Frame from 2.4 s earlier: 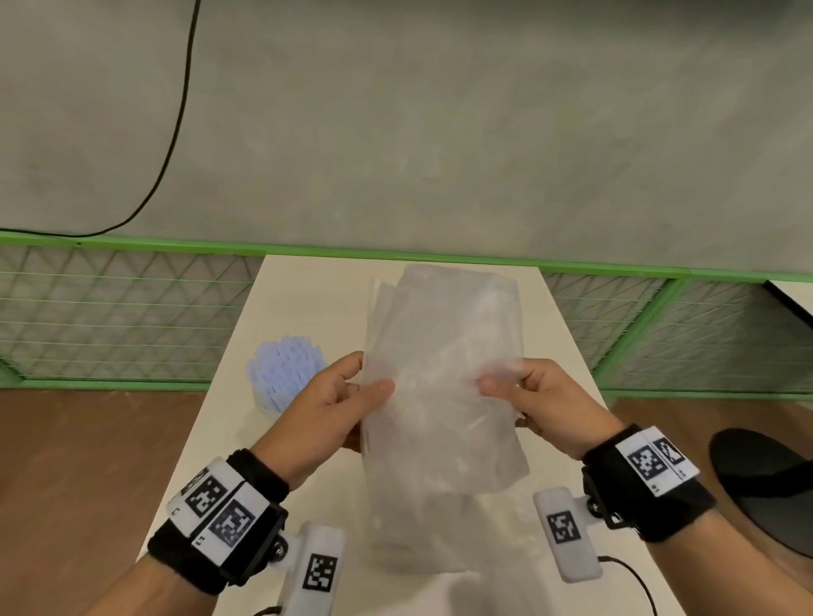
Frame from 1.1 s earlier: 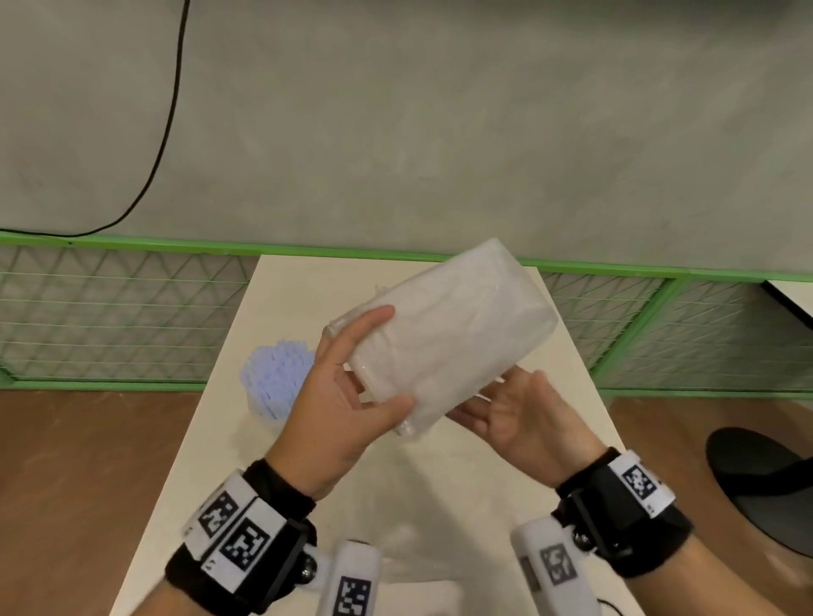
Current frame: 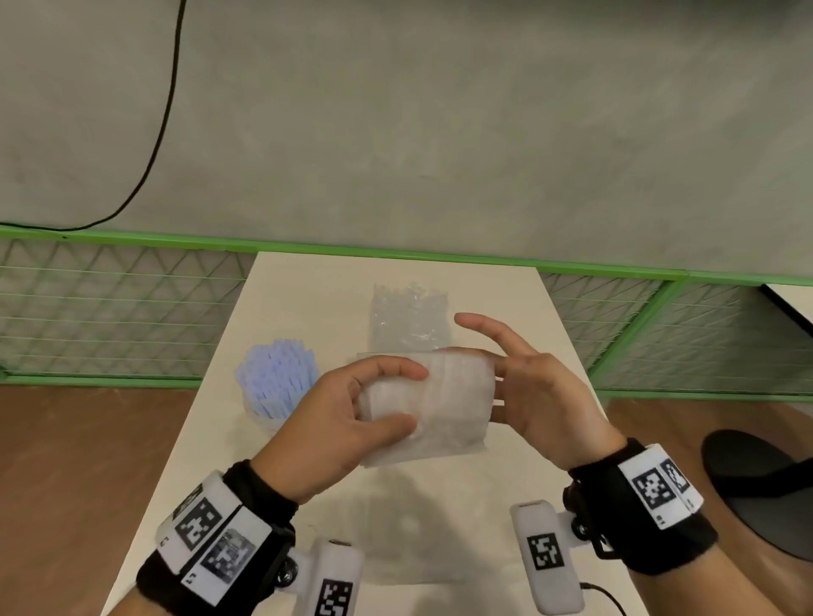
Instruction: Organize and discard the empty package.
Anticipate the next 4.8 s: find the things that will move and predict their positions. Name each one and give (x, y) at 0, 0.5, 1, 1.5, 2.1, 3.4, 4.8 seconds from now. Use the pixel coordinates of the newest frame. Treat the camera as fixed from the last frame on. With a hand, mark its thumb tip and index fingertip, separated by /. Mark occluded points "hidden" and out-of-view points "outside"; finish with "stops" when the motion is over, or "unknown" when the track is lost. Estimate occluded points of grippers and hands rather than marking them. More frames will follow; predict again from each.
frosted empty plastic bag: (427, 406) (429, 400) (312, 454) (334, 458) (369, 445) (388, 449) (368, 438)
large wrinkled clear plastic bag: (438, 531) (438, 531) (432, 519) (436, 446) (444, 441) (483, 417) (451, 408)
left hand: (415, 419)/(426, 374) (424, 406)/(425, 364) (290, 477)/(321, 454) (363, 514)/(347, 442) (395, 422)/(408, 416) (401, 433)/(406, 403) (374, 436)/(405, 400)
right hand: (491, 367)/(449, 329) (457, 351)/(434, 357) (416, 587)/(411, 533) (466, 455)/(465, 450) (501, 437)/(487, 422) (551, 372)/(537, 327) (506, 433)/(522, 315)

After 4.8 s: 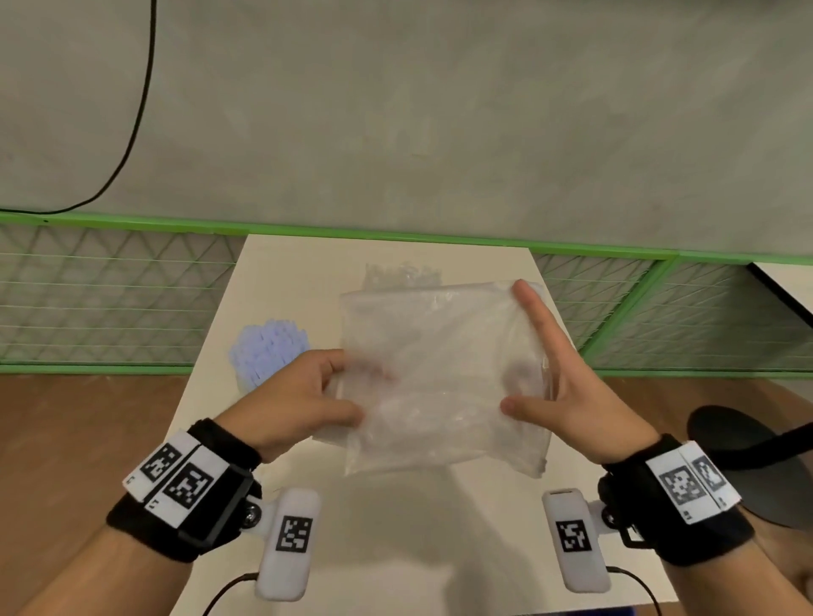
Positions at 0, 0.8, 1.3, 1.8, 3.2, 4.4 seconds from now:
large wrinkled clear plastic bag: (443, 378) (421, 372) (410, 398) (422, 457) (419, 441) (425, 450)
left hand: (367, 410)/(398, 376) (410, 393)/(432, 383) (417, 412)/(439, 388) (408, 453)/(445, 426) (416, 410)/(433, 397) (427, 422)/(423, 378)
right hand: (498, 406)/(514, 290) (465, 400)/(459, 292) (471, 410)/(458, 298) (469, 482)/(431, 436) (414, 418)/(385, 384) (401, 395)/(445, 403)

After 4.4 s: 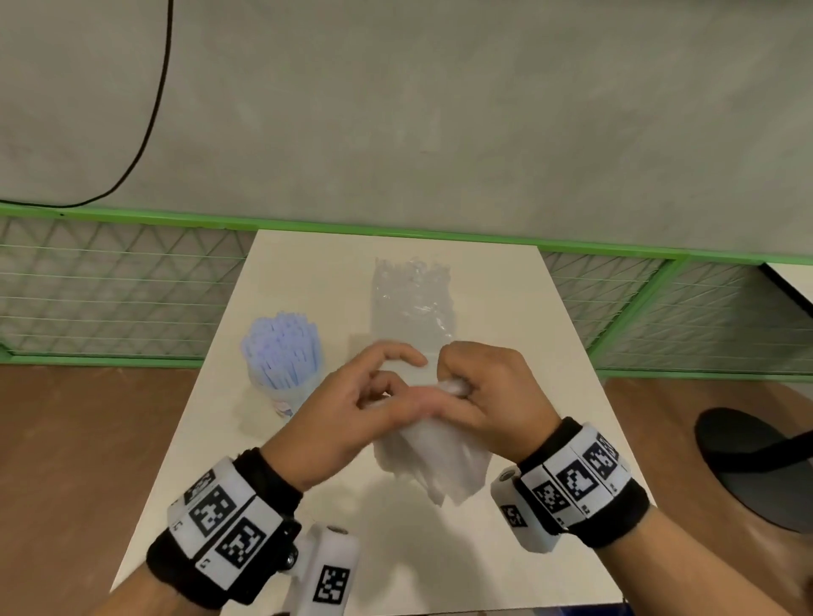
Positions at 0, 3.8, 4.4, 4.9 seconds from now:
cup of blue straws: (285, 363) (285, 363) (301, 364) (357, 363)
clear container of wrapped straws: (413, 325) (413, 325) (416, 334) (497, 350)
left hand: (438, 410)/(433, 368) (307, 482)/(308, 441) (335, 373)/(290, 339) (381, 380)/(340, 344)
right hand: (412, 384)/(455, 394) (510, 367)/(512, 345) (430, 348)/(448, 334) (493, 373)/(534, 343)

